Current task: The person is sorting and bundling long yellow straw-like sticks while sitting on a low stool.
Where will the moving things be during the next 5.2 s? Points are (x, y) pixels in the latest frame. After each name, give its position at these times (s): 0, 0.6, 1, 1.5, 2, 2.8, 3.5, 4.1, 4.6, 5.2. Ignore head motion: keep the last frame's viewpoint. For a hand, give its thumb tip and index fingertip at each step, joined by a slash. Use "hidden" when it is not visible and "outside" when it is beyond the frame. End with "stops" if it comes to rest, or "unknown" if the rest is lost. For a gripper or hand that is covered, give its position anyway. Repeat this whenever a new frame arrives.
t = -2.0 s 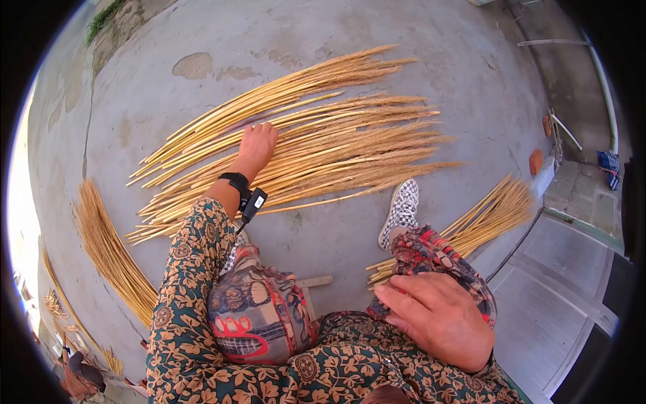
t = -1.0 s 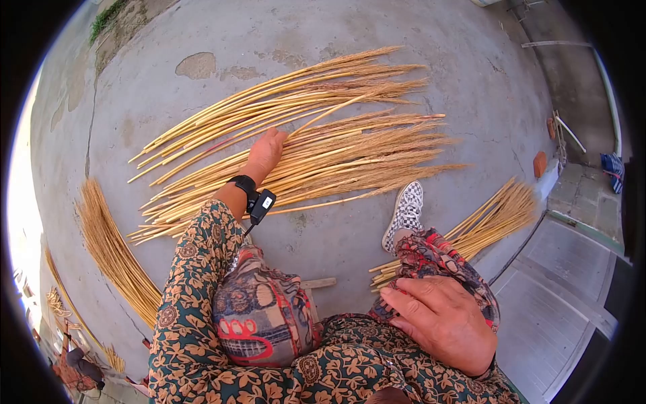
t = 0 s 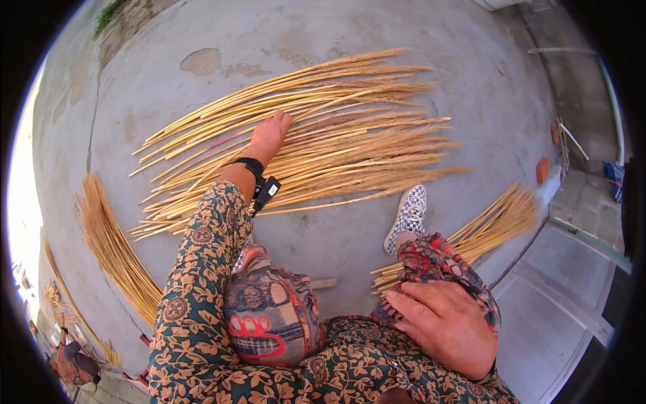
small bunch of yellow straw stalks: (288, 124) (298, 136) (294, 143) (308, 138) (290, 143) (294, 142) (298, 155) (292, 115) (299, 155) (276, 163)
left hand: (279, 132)/(286, 122) (293, 144)/(297, 134) (304, 155)/(301, 147) (313, 147)/(311, 143) (287, 149)/(298, 134) (294, 143)/(301, 133) (302, 161)/(308, 147) (292, 120)/(295, 110) (300, 160)/(306, 149) (285, 164)/(290, 153)

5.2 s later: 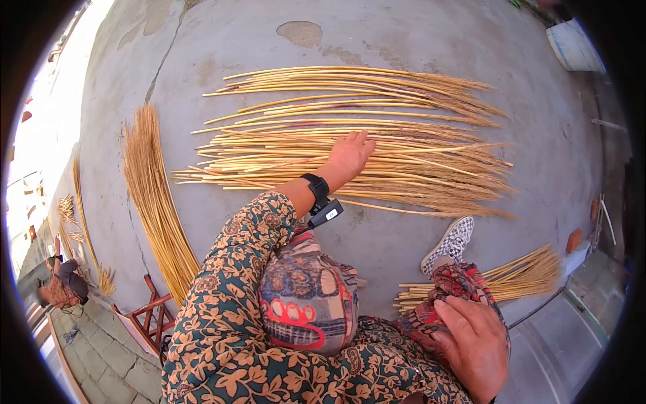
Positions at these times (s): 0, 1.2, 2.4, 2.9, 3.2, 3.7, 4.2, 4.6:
small bunch of yellow straw stalks: (355, 148) (353, 133) (356, 112) (367, 123) (364, 75) (357, 104) (363, 96) (367, 102)
left hand: (364, 152)/(371, 143) (353, 135)/(358, 129) (359, 115)/(362, 110) (363, 126)/(370, 114) (363, 79)/(366, 72) (354, 104)/(359, 89) (358, 98)/(365, 83) (363, 107)/(371, 96)

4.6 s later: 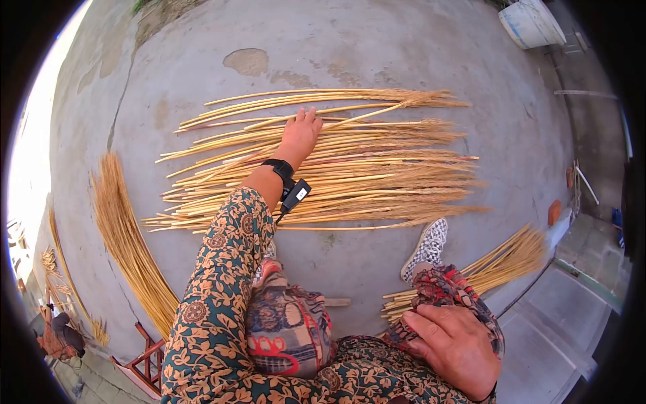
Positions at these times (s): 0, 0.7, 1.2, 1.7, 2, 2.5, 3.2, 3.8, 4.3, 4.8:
small bunch of yellow straw stalks: (315, 127) (325, 125) (320, 129) (317, 158) (318, 165) (323, 149) (319, 171) (302, 145) (293, 128) (314, 166)
left hand: (311, 132)/(317, 120) (321, 129)/(330, 119) (320, 136)/(324, 126) (317, 160)/(320, 153) (317, 169)/(320, 161) (318, 150)/(321, 143) (331, 178)/(334, 171) (306, 148)/(312, 141) (292, 129)/(295, 125) (313, 171)/(317, 166)

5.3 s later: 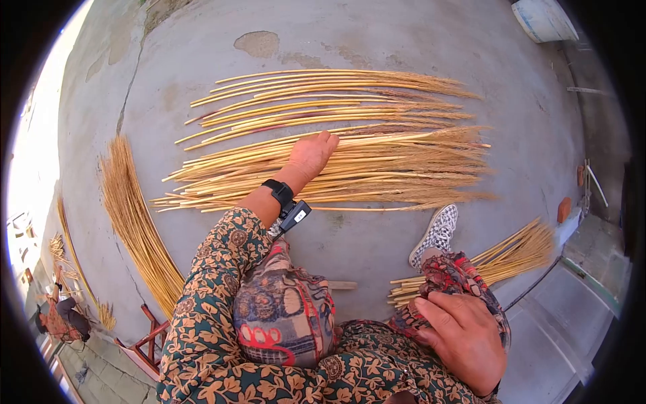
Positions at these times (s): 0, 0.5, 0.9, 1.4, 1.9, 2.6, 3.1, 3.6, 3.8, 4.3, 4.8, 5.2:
small bunch of yellow straw stalks: (325, 143) (315, 134) (319, 150) (322, 137) (323, 133) (322, 115) (346, 112) (582, 110) (491, 219) (386, 185) (342, 100) (380, 161)
left hand: (325, 149)/(330, 143) (323, 137)/(326, 128) (323, 154)/(325, 144) (321, 141)/(322, 133) (329, 134)/(330, 128) (322, 118)/(327, 111) (349, 121)/(341, 113) unknown
right hand: (422, 339)/(422, 304) (426, 333)/(422, 305) (421, 340)/(420, 306) (426, 337)/(426, 303) (424, 336)/(422, 304) (424, 335)/(424, 301) (439, 344)/(442, 316) (492, 281)/(504, 254) (514, 271)/(513, 239) (432, 273)/(446, 219) (544, 254)/(531, 221) (533, 241)/(508, 212)

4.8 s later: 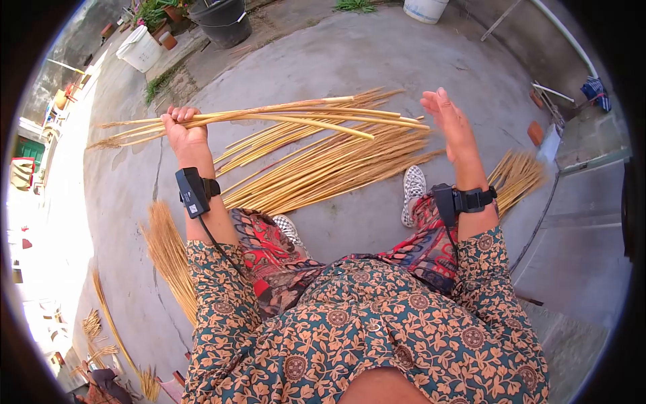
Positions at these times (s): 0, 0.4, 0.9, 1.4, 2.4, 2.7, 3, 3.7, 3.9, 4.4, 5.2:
small bunch of yellow straw stalks: (252, 114) (254, 105) (266, 82) (250, 86) (223, 79) (221, 63) (229, 62) (229, 56) (221, 53) (229, 69) (206, 82)
left hand: (159, 117)/(170, 109) (177, 96)/(189, 93) (215, 64)/(223, 62) (208, 64)/(214, 56) (210, 62)/(216, 53) (235, 57)/(242, 49) (248, 55)/(254, 50) (219, 52)/(246, 45) (213, 52)/(235, 45) (233, 52)/(247, 56) (197, 61)/(192, 71)
right hand: (442, 90)/(426, 94) (420, 91)/(390, 99) (414, 88)/(384, 87) (359, 121)/(355, 119) (350, 134)/(353, 133) (334, 133)/(338, 145) (335, 133)/(339, 149) (317, 153)/(328, 160) (318, 159)/(329, 172) (321, 160)/(323, 155) (361, 151)/(342, 124)

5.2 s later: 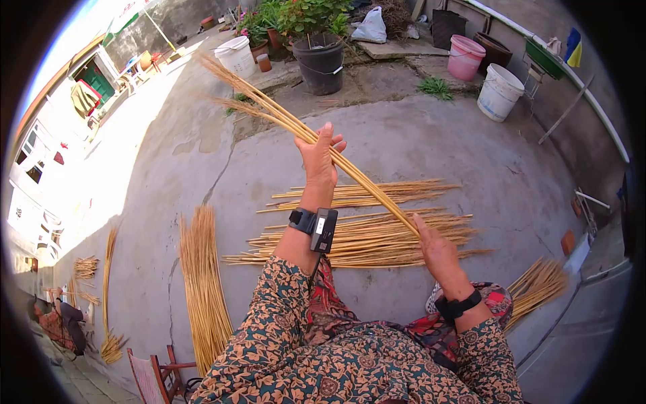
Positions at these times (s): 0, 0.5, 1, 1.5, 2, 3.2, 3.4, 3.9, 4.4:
small bunch of yellow straw stalks: (323, 144) (321, 145) (325, 145) (339, 165) (346, 162) (356, 171) (353, 167) (344, 154) (344, 152)
left hand: (322, 123)/(310, 127) (317, 129)/(323, 128) (313, 129)/(330, 126) (310, 132)/(324, 130) (323, 131)/(330, 129) (334, 136)/(335, 126) (334, 136)/(334, 127) (339, 136)/(339, 128) (347, 140)/(347, 137)
right hand: (426, 243)/(418, 218) (409, 240)/(411, 218) (410, 241)/(408, 230) (408, 248)/(407, 237) (406, 249)/(409, 251) (411, 245)/(408, 236) (413, 247)/(418, 232) (419, 247)/(426, 232) (416, 236)/(418, 211)

